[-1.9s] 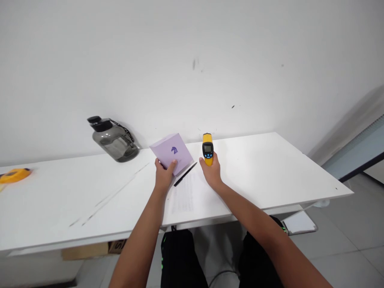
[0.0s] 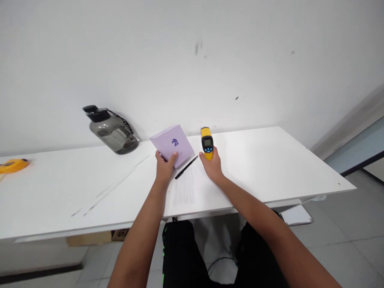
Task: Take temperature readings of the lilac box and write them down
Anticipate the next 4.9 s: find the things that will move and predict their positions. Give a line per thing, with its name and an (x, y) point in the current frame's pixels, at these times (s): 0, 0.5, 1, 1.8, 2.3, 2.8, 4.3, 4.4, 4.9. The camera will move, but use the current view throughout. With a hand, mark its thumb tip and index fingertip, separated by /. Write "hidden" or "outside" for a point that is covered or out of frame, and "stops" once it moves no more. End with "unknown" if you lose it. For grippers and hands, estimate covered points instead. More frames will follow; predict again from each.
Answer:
yellow infrared thermometer: (207, 143) (206, 144) (205, 144) (204, 144) (205, 144) (210, 140) (215, 149) stops
black pen: (187, 167) (187, 167) (187, 167) (187, 167) (187, 167) (187, 167) (186, 167) (184, 165) (211, 166)
left hand: (176, 152)/(164, 149) (177, 152)/(164, 149) (176, 152)/(164, 149) (177, 152)/(164, 148) (176, 152)/(164, 149) (177, 152)/(164, 149) (173, 150)/(165, 148) (172, 148)/(164, 149) (182, 146)/(170, 145)
right hand: (200, 152)/(204, 148) (199, 152)/(204, 148) (199, 152)/(203, 147) (198, 153)/(203, 148) (198, 153)/(203, 148) (207, 144)/(212, 140) (199, 162)/(198, 165) (200, 161)/(198, 163) (197, 161)/(194, 166)

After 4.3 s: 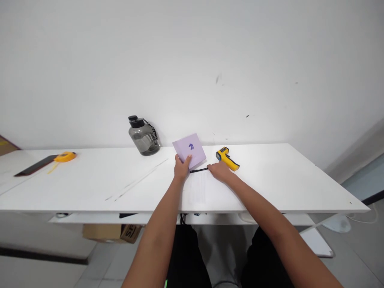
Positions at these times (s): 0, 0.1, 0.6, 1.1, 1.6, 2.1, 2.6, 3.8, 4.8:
black pen: (199, 170) (198, 168) (223, 171) (220, 170) (220, 170) (220, 171) (221, 170) (222, 168) (201, 178)
left hand: (189, 154)/(181, 152) (188, 153)/(181, 154) (197, 152)/(186, 151) stops
right hand: (210, 168)/(209, 170) (212, 167)/(209, 168) (209, 165)/(206, 170) (206, 171)/(212, 178) (207, 171)/(212, 179) (207, 172)/(212, 180) (206, 171)/(213, 179) (208, 168)/(212, 176) (220, 160)/(217, 155)

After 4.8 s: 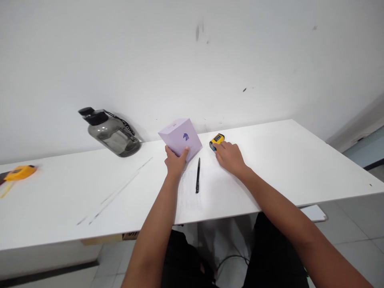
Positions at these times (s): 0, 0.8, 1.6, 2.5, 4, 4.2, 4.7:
lilac box: (181, 139) (181, 140) hidden (189, 143) stops
yellow infrared thermometer: (218, 142) (217, 141) (204, 152) (204, 151) (210, 147) (213, 144) (213, 144)
right hand: (216, 152)/(212, 146) (216, 149)/(219, 141) (202, 166)/(205, 162) (202, 165)/(206, 161) (204, 160)/(208, 155) (206, 156)/(211, 149) (206, 155)/(211, 148)

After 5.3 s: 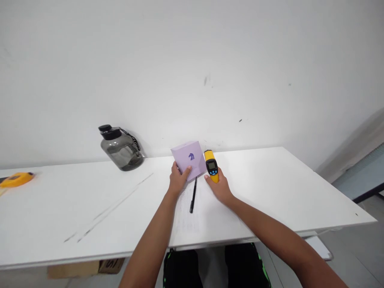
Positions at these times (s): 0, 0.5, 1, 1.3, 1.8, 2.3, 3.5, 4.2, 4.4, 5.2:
yellow infrared thermometer: (211, 166) (211, 165) (211, 165) (211, 165) (211, 165) (211, 166) (211, 166) (212, 163) (216, 158) (219, 166)
right hand: (206, 175)/(209, 169) (206, 175)/(209, 169) (205, 175)/(209, 169) (205, 175)/(209, 169) (205, 175)/(209, 169) (205, 175)/(209, 170) (205, 175)/(209, 169) (208, 172)/(213, 164) (215, 165)/(219, 160) (217, 172)/(222, 167)

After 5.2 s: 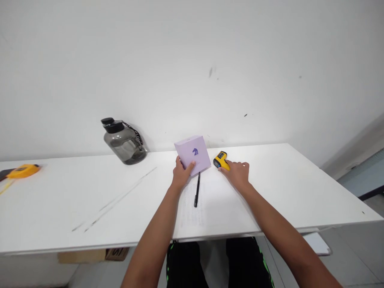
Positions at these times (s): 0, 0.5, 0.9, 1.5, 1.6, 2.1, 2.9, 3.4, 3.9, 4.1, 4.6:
black pen: (197, 190) (197, 190) (202, 190) (197, 184) (198, 179) (219, 173) (214, 184) stops
right hand: (220, 167)/(225, 162) (215, 169)/(215, 170) (212, 182)/(201, 182) (209, 183)/(206, 185) (207, 184)/(206, 184) (205, 175)/(216, 187) (200, 186)/(207, 194) stops

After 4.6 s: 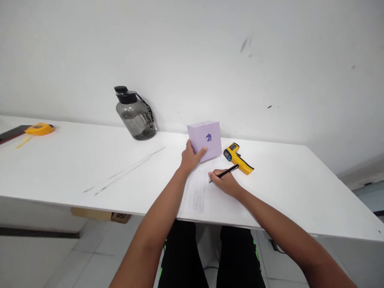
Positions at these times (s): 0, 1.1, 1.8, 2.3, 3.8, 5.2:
yellow infrared thermometer: (237, 158) (237, 158) (237, 158) (237, 158) (233, 155) (249, 146)
black pen: (224, 173) (225, 173) (239, 162) (219, 180) (213, 178) (213, 178)
right hand: (208, 173)/(217, 182) (209, 173)/(219, 181) (224, 154)/(222, 166) (215, 170)/(211, 166) (230, 161)/(239, 151) (236, 150)/(240, 151)

